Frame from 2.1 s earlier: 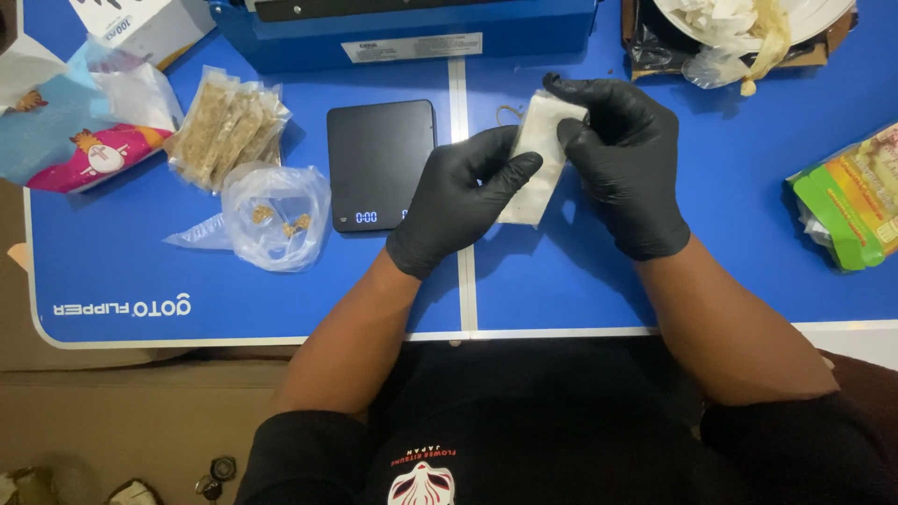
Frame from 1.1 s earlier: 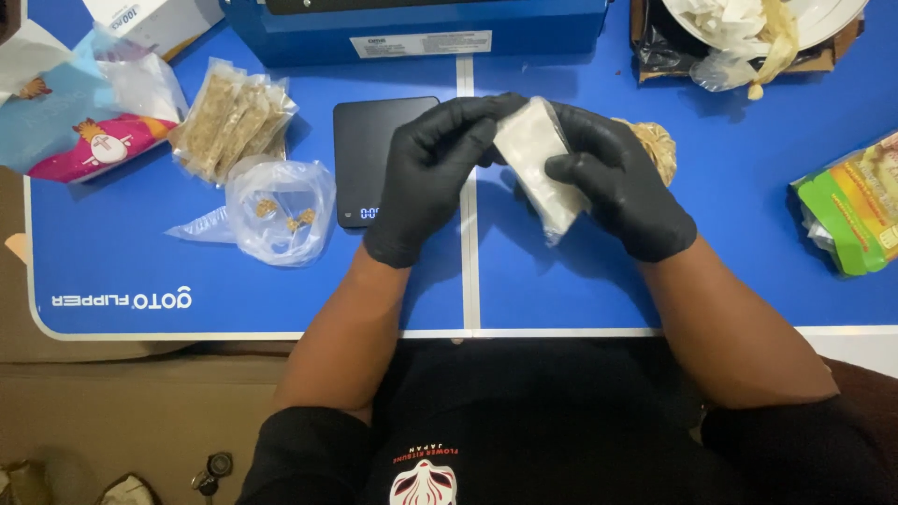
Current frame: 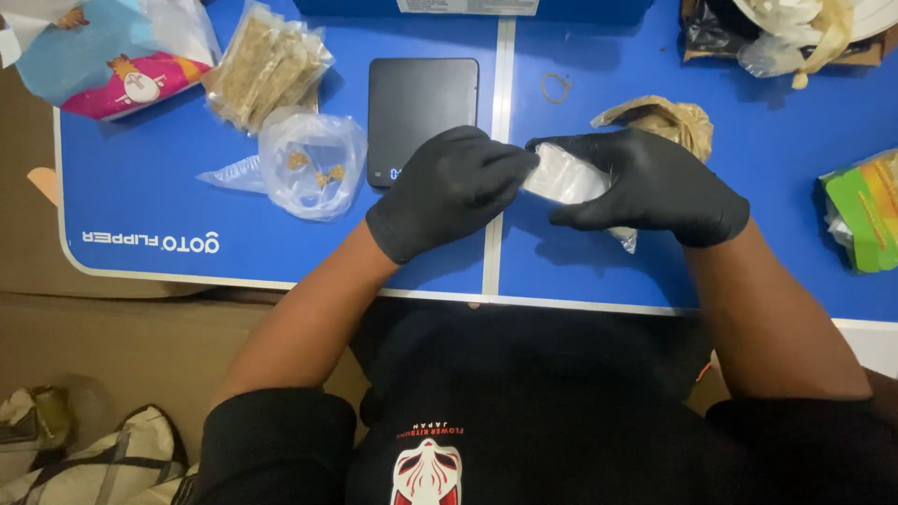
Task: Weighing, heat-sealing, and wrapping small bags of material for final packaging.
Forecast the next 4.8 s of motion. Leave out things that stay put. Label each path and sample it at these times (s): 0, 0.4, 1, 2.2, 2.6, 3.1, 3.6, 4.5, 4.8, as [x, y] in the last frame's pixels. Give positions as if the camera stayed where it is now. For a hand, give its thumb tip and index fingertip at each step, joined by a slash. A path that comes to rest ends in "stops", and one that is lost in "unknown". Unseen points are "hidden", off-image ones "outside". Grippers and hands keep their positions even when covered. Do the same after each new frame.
stack of small clear plastic bags: [575, 187] [585, 193] [578, 200] [555, 211] [563, 205] [563, 217] [556, 194] [565, 140] [539, 146]
left hand: [524, 175]/[534, 163] [531, 192]/[542, 181] [529, 201]/[532, 198] [519, 192]/[526, 178] [531, 195]/[545, 172] [523, 217]/[539, 190] [528, 182]/[544, 157] [542, 169]/[535, 90] [566, 187]/[532, 76]
right hand: [536, 218]/[538, 142] [553, 229]/[548, 157] [543, 233]/[545, 173] [544, 245]/[539, 182] [543, 238]/[539, 173] [545, 250]/[540, 187] [536, 231]/[538, 161] [606, 155]/[612, 120] [566, 183]/[576, 152]

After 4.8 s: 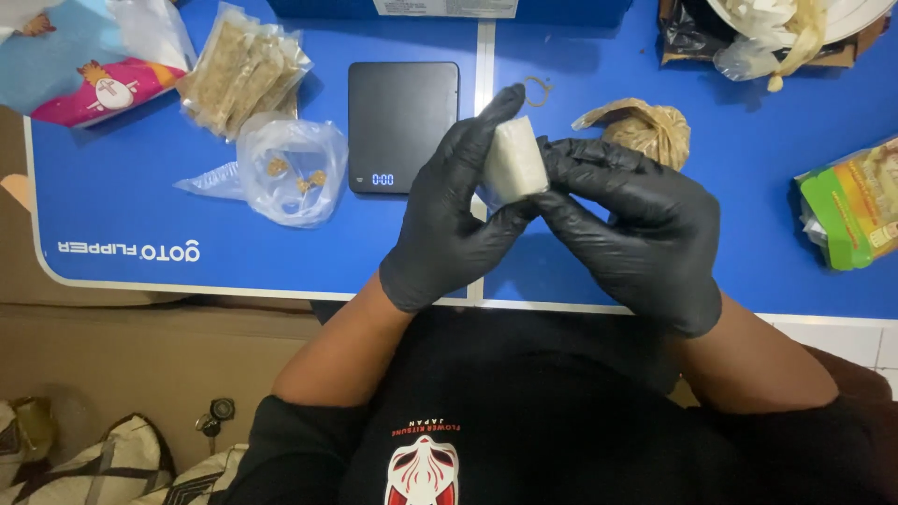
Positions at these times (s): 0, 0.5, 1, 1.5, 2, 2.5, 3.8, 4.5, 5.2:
stack of small clear plastic bags: [514, 163] [513, 170] [525, 186] [522, 186] [518, 198] [517, 210] [534, 165] [550, 203] [534, 184]
left hand: [542, 203]/[505, 95] [518, 192]/[522, 115] [531, 209]/[531, 138] [532, 209]/[527, 137] [521, 214]/[523, 153] [528, 229]/[530, 157] [547, 192]/[511, 120] [559, 224]/[542, 153] [546, 209]/[511, 132]
right hand: [542, 199]/[550, 169] [548, 184]/[544, 159] [561, 183]/[562, 176] [550, 201]/[550, 171] [548, 205]/[535, 174] [547, 219]/[538, 193] [558, 172]/[554, 140] [561, 146]/[566, 151] [555, 169]/[556, 143]

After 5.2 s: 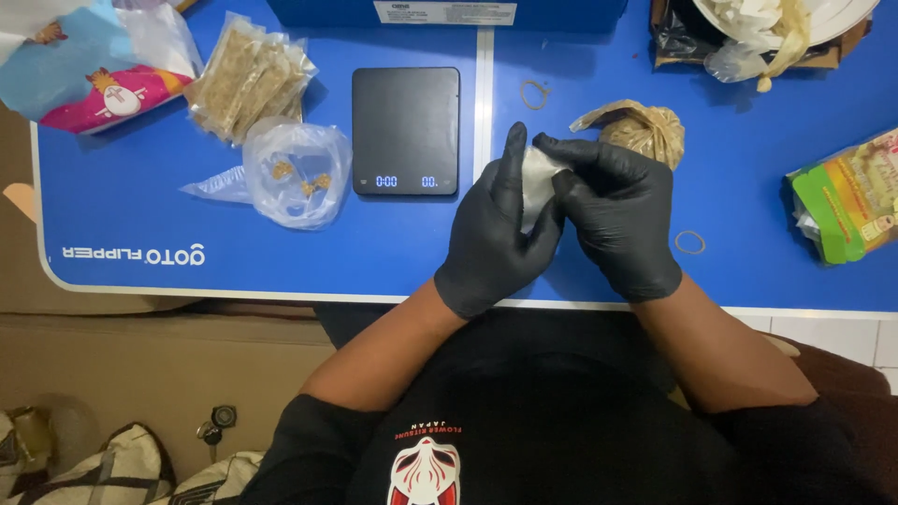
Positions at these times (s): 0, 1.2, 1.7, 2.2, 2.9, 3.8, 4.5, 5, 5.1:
stack of small clear plastic bags: [539, 181] [539, 181] [515, 206] [525, 212] [527, 218] [521, 206] [524, 201] [547, 166] [545, 157]
left hand: [551, 206]/[517, 130] [551, 203]/[522, 127] [534, 225]/[533, 167] [546, 229]/[533, 184] [554, 237]/[541, 181] [538, 224]/[535, 161] [531, 219]/[537, 158] [558, 193]/[549, 117] [559, 180]/[543, 109]
right hand: [559, 167]/[559, 141] [552, 163]/[549, 153] [545, 194]/[556, 197] [542, 216]/[564, 210] [543, 216]/[558, 208] [539, 222]/[538, 195] [541, 226]/[546, 209] [561, 174]/[566, 144] [563, 157]/[561, 128]

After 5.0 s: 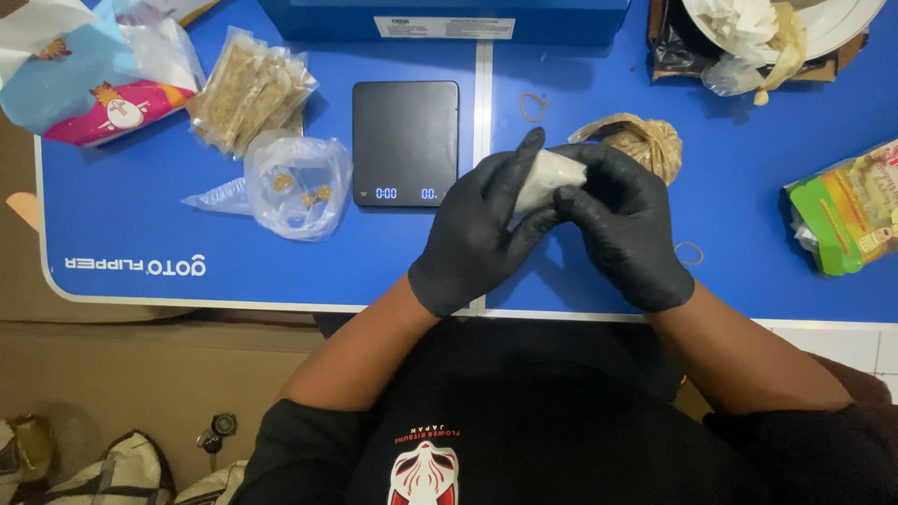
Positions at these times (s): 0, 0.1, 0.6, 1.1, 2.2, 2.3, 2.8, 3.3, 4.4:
left hand: [556, 207]/[546, 134] [557, 196]/[540, 127] [530, 191]/[521, 159] [535, 183]/[525, 167] [537, 168]/[532, 161] [536, 167]/[533, 156] [541, 157]/[542, 136] [550, 167]/[542, 162] [550, 153]/[547, 160]
right hand: [559, 187]/[564, 157] [561, 171]/[559, 143] [559, 169]/[549, 147] [557, 171]/[553, 149] [555, 158]/[555, 160] [560, 155]/[559, 161] [567, 133]/[564, 145] [571, 139]/[575, 151] [571, 141]/[579, 145]

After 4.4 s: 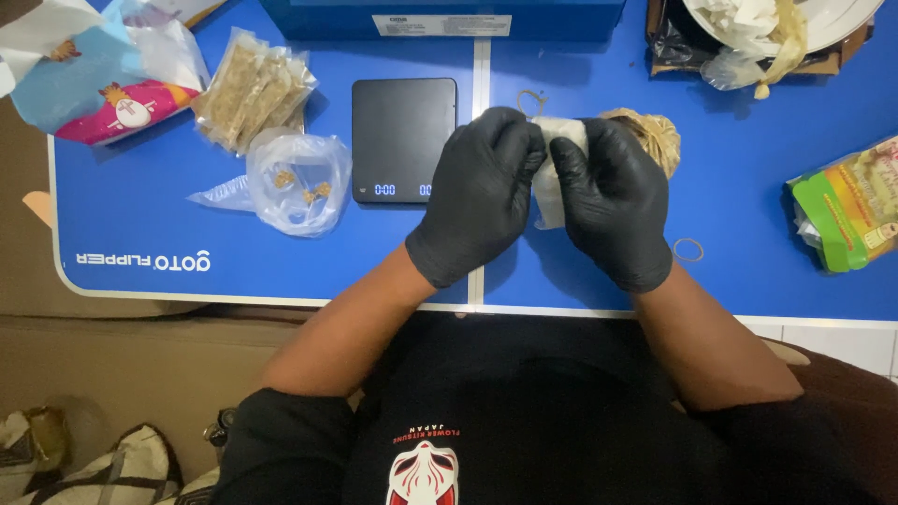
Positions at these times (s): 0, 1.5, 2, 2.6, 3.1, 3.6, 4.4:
stack of small clear plastic bags: [553, 171] [553, 162] [521, 139] [480, 159] [519, 167] [528, 206] [522, 202]
left hand: [540, 145]/[538, 153] [497, 142]/[510, 129] [523, 160]/[514, 109] [478, 154]/[483, 105] [507, 169]/[510, 103] [529, 203]/[540, 125] [524, 198]/[530, 115]
right hand: [562, 134]/[570, 138] [579, 113]/[565, 99] [556, 149]/[567, 121] [629, 95]/[629, 101] [590, 150]/[592, 93] [559, 206]/[555, 170] [549, 199]/[546, 179]

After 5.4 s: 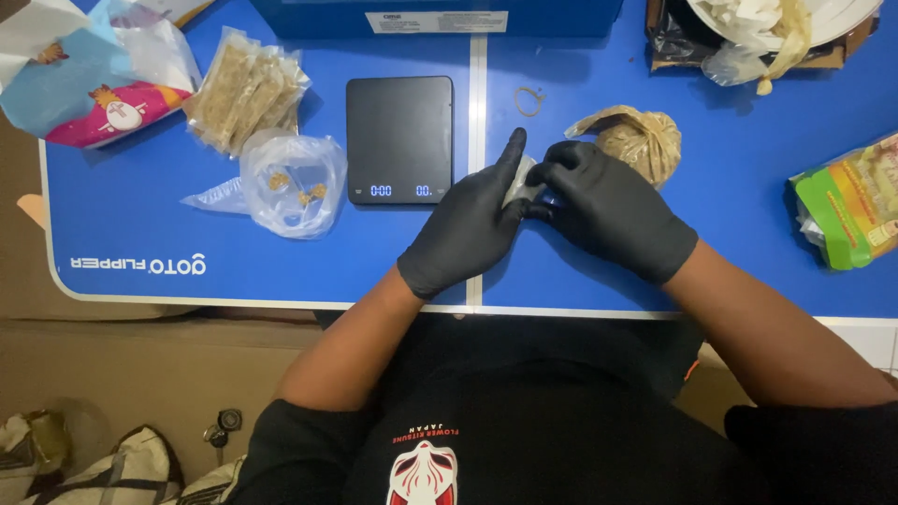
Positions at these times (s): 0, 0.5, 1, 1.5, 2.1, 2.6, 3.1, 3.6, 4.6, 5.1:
left hand: [519, 202]/[519, 129] [510, 211]/[513, 148] [511, 207]/[509, 145] [509, 210]/[506, 147] [510, 212]/[505, 145] [511, 211]/[503, 140] [512, 212]/[502, 141] [512, 212]/[508, 144] [515, 196]/[516, 160] [520, 207]/[514, 157]
right hand: [532, 206]/[530, 177] [530, 209]/[530, 187] [521, 203]/[526, 189] [513, 205]/[530, 199] [519, 206]/[534, 200] [519, 209]/[528, 193] [521, 216]/[521, 192] [529, 209]/[528, 203] [528, 219]/[539, 219] [537, 219]/[541, 201]

